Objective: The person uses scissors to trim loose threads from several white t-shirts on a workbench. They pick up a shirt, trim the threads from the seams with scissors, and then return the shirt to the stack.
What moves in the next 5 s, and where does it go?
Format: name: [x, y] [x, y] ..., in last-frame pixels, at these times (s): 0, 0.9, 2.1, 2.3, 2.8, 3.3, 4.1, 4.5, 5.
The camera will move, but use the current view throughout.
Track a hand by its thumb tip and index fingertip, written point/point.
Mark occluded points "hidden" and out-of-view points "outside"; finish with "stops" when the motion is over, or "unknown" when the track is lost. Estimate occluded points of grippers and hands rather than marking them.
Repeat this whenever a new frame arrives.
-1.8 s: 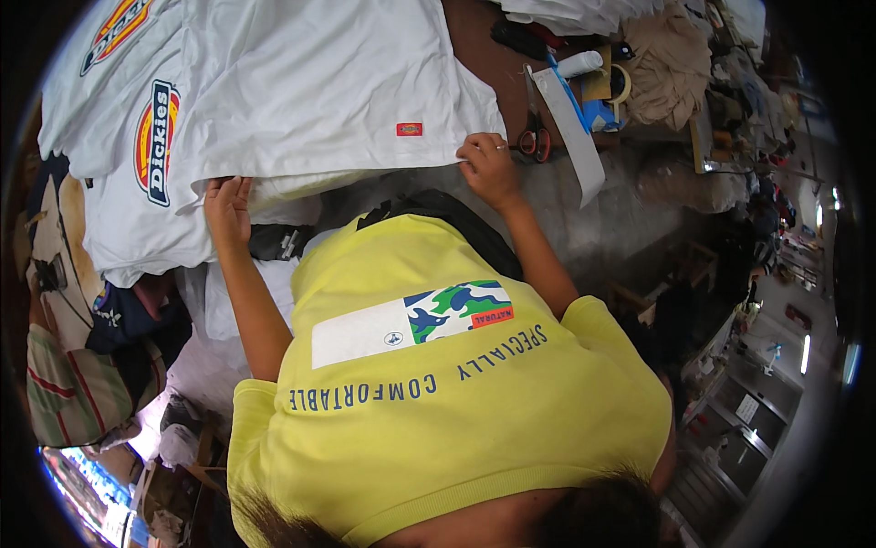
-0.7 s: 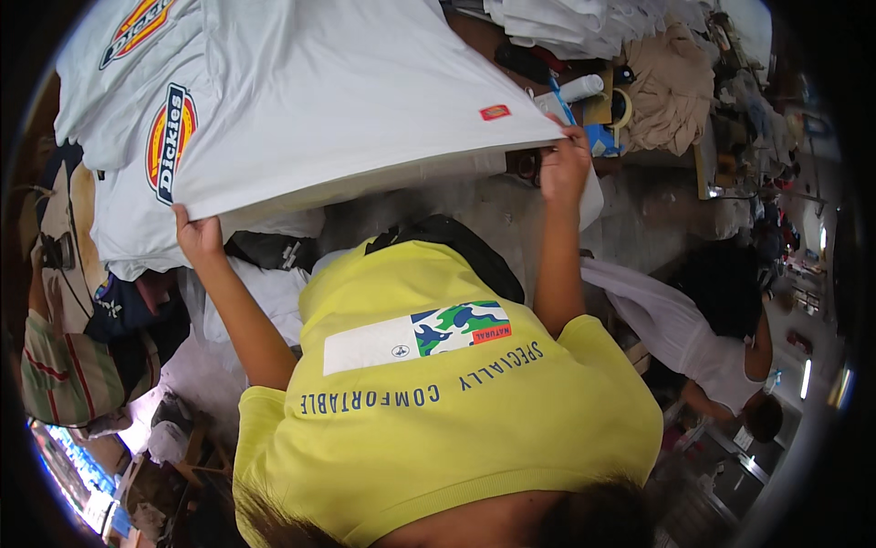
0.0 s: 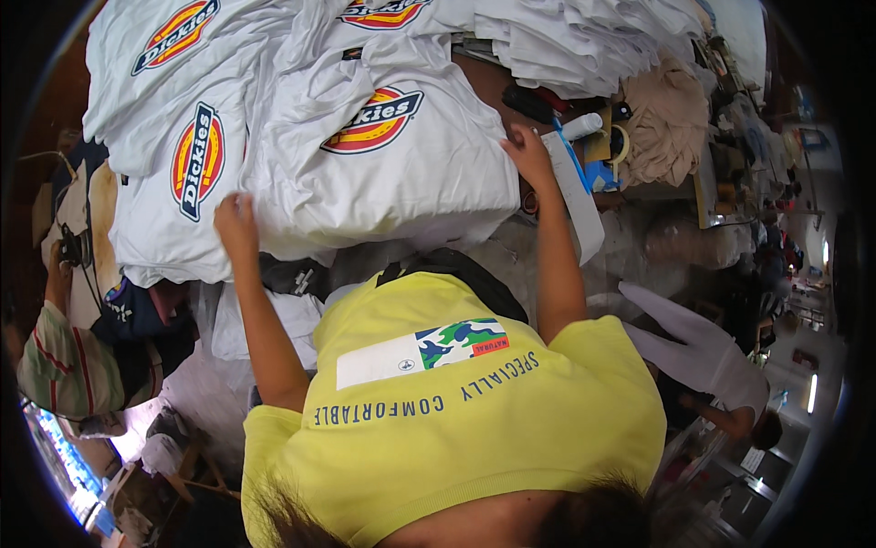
white Dickies logo tank top: [376, 148] [374, 198] [384, 246] [374, 263] [385, 243] [386, 194] [382, 196] stops
left hand: [252, 200]/[239, 201] [279, 190]/[260, 178] [209, 298]/[229, 257] [218, 244]/[258, 223] [172, 289]/[197, 266] [271, 87]/[284, 90] [270, 255]/[281, 238] [291, 259]/[288, 241] [295, 254]/[293, 238]
right hand: [503, 145]/[510, 134] [468, 174]/[471, 176] [532, 237]/[519, 227] [518, 237]/[490, 234] [615, 248]/[599, 224] [487, 67]/[469, 71] [504, 227]/[505, 216] [497, 232]/[503, 216] [509, 230]/[517, 228]

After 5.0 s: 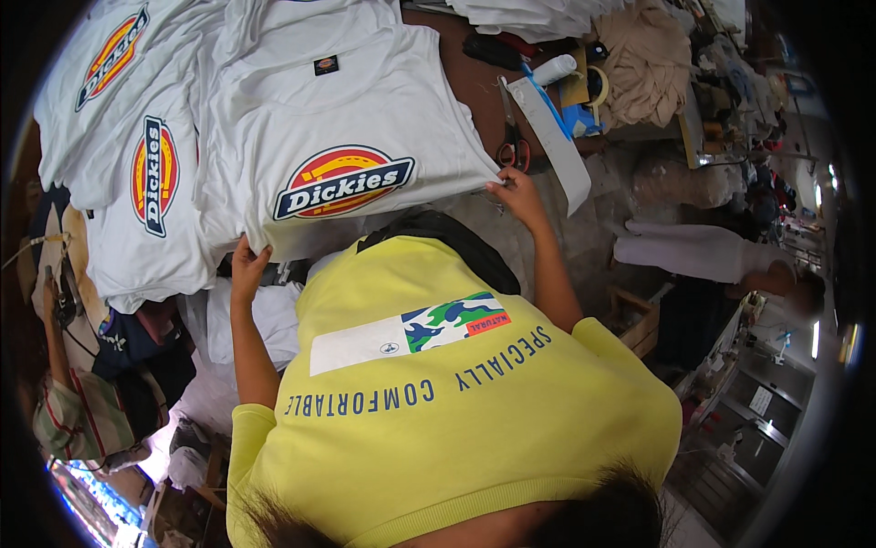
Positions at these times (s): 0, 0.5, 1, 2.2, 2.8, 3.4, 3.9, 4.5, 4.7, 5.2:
white Dickies logo tank top: [346, 175] [355, 185] [361, 202] [337, 178] [356, 166] stops
left hand: [268, 247]/[264, 231] [255, 269]/[256, 263] [232, 273]/[232, 285] [188, 181]/[201, 162] [221, 81]/[239, 83] [303, 154]/[282, 123] [252, 76]/[239, 61] [283, 78]/[278, 62] [379, 120]/[379, 92] [373, 125]/[372, 97]
right hand: [488, 185]/[497, 182] [513, 178]/[515, 173] [510, 192]/[514, 190] [476, 64]/[454, 64] [424, 21]/[410, 29] [374, 129]/[375, 94] [383, 37]/[384, 17] [392, 22]/[392, 19] [390, 33]/[397, 24] [382, 28]/[390, 14]

